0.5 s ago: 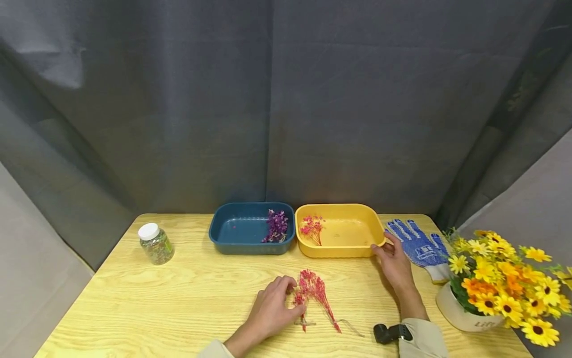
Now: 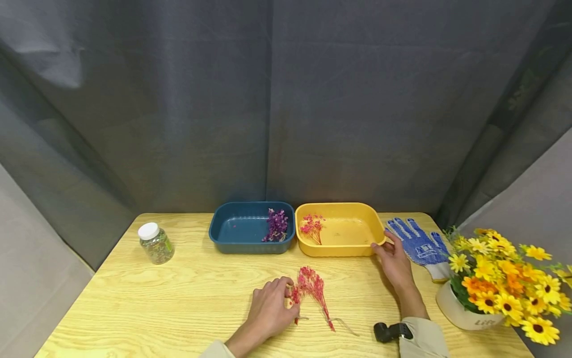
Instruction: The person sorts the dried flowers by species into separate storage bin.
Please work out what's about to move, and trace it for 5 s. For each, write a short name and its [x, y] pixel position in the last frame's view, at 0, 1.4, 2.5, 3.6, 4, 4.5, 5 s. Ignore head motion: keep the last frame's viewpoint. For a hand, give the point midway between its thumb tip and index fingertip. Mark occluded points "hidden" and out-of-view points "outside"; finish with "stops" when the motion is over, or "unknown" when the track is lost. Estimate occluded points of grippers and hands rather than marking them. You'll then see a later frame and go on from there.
small red dried flower sprig: [296, 298] [282, 284] [306, 236] [312, 226] [307, 231] stops
left hand: [304, 292] [298, 276] [318, 240] [321, 220] [317, 225] [316, 248] [308, 262]

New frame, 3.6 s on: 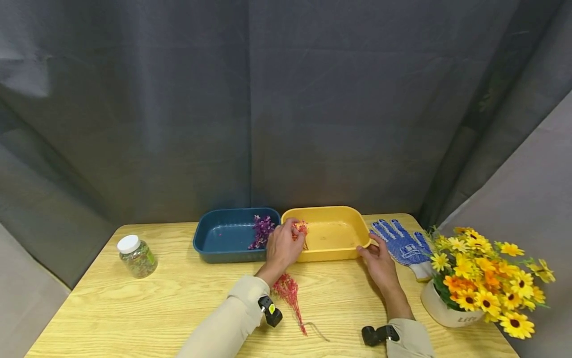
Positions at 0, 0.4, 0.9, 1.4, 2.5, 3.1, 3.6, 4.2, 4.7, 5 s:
large red dried flower bunch with twine: [290, 293] [290, 293] [290, 293] [290, 293] [290, 293] [290, 292] [289, 288] [295, 280] [299, 249] [299, 243]
left hand: [308, 225] [304, 230] [303, 253] [295, 267] [297, 290] [301, 294] [296, 289] [305, 281] [308, 258] [309, 248]

